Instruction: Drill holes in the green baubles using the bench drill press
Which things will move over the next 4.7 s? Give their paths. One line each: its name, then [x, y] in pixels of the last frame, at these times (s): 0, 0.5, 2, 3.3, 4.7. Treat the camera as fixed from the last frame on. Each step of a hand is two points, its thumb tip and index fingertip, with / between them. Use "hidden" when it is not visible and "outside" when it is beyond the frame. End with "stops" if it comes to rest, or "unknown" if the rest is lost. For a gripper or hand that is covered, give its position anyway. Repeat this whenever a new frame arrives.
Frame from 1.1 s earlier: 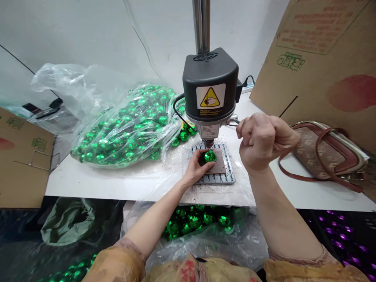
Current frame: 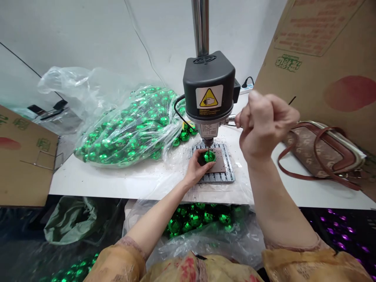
green faceted bauble: [209, 157] [192, 222] hidden hidden hidden
green faceted bauble: [184, 136] [184, 136] [207, 155] [210, 155] hidden
left hand: [216, 161]/[207, 151] [198, 240]/[196, 227] [209, 159]/[206, 149] [214, 160]/[208, 149] [184, 143]/[184, 144]
right hand: [251, 96]/[250, 127] [255, 79]/[253, 116] [262, 84]/[254, 118] [247, 131]/[256, 151] [256, 72]/[254, 112]

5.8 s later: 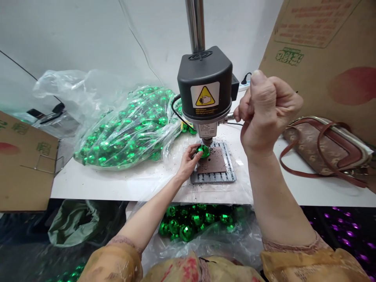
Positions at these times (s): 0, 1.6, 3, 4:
green faceted bauble: [203, 152] hidden [203, 219] hidden
right hand: [257, 73]/[254, 112] [253, 117]/[254, 143] [254, 72]/[255, 106] [253, 78]/[249, 115]

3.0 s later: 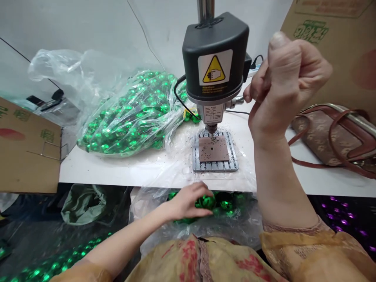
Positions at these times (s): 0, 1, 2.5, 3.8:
green faceted bauble: [196, 118] [194, 117] [213, 141] [215, 143]
left hand: [210, 212]/[213, 197] [202, 120]/[200, 115] [216, 150]/[211, 137] [217, 151]/[212, 139]
right hand: [274, 37]/[271, 82] [272, 45]/[262, 93] [277, 42]/[267, 97] [257, 111]/[261, 135]

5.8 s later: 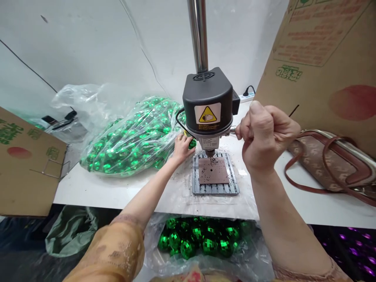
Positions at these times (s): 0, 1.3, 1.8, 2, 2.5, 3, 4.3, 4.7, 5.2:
green faceted bauble: [192, 143] [206, 165] [212, 166] [212, 166] [212, 166] [212, 167] hidden hidden hidden
green faceted bauble: hidden hidden hidden hidden hidden hidden hidden [188, 146] [200, 163]
left hand: [194, 147]/[194, 140] [209, 167]/[204, 158] [217, 171]/[212, 159] [218, 171]/[212, 158] [217, 171]/[212, 159] [218, 172]/[212, 159] [187, 155]/[193, 152] [191, 150]/[192, 146] [200, 162]/[200, 153]
right hand: [253, 104]/[250, 138] [255, 106]/[252, 136] [255, 107]/[253, 137] [254, 110]/[253, 140] [251, 134]/[255, 158] [245, 149]/[255, 166] [257, 98]/[252, 130] [254, 98]/[253, 133] [259, 98]/[252, 132]

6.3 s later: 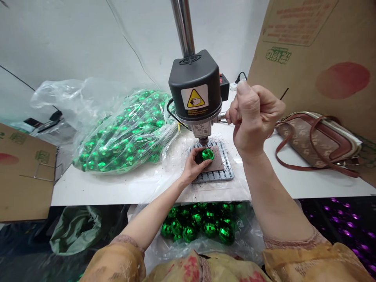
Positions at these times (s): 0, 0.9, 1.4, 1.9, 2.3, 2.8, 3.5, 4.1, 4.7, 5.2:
green faceted bauble: [207, 156] [208, 156] [206, 157] [189, 226] hidden hidden hidden hidden hidden hidden
green faceted bauble: hidden hidden hidden hidden hidden hidden hidden [182, 135] [183, 145] [197, 154]
left hand: [212, 159]/[205, 150] [212, 159]/[205, 150] [211, 159]/[203, 151] [192, 240]/[197, 225] [183, 203]/[193, 201] [177, 141]/[181, 139] [170, 134]/[172, 127] [183, 139]/[185, 135] [182, 140]/[184, 137] [197, 153]/[195, 146]
right hand: [240, 85]/[243, 119] [236, 128]/[247, 146] [241, 92]/[242, 126] [245, 95]/[245, 119] [241, 91]/[239, 123] [239, 95]/[238, 126] [240, 94]/[241, 126] [239, 95]/[242, 128] [241, 95]/[241, 127] [242, 94]/[240, 128]

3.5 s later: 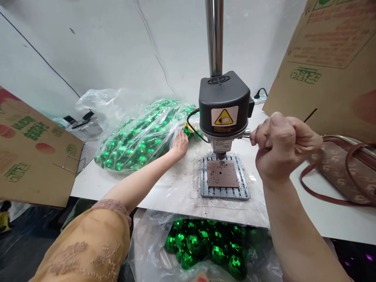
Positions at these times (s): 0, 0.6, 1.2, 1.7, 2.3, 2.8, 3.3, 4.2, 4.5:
green faceted bauble: hidden [196, 144] [198, 155] [211, 166] [220, 168] stops
left hand: [185, 142]/[188, 135] [197, 148]/[199, 144] [198, 150]/[199, 147] [212, 165]/[209, 157] [224, 172]/[218, 160] [227, 175]/[220, 161] stops
right hand: [272, 116]/[270, 147] [272, 117]/[272, 149] [275, 117]/[270, 147] [276, 117]/[268, 148] [277, 117]/[270, 148] [274, 111]/[272, 144] [273, 127]/[276, 155] [264, 150]/[270, 169] unknown

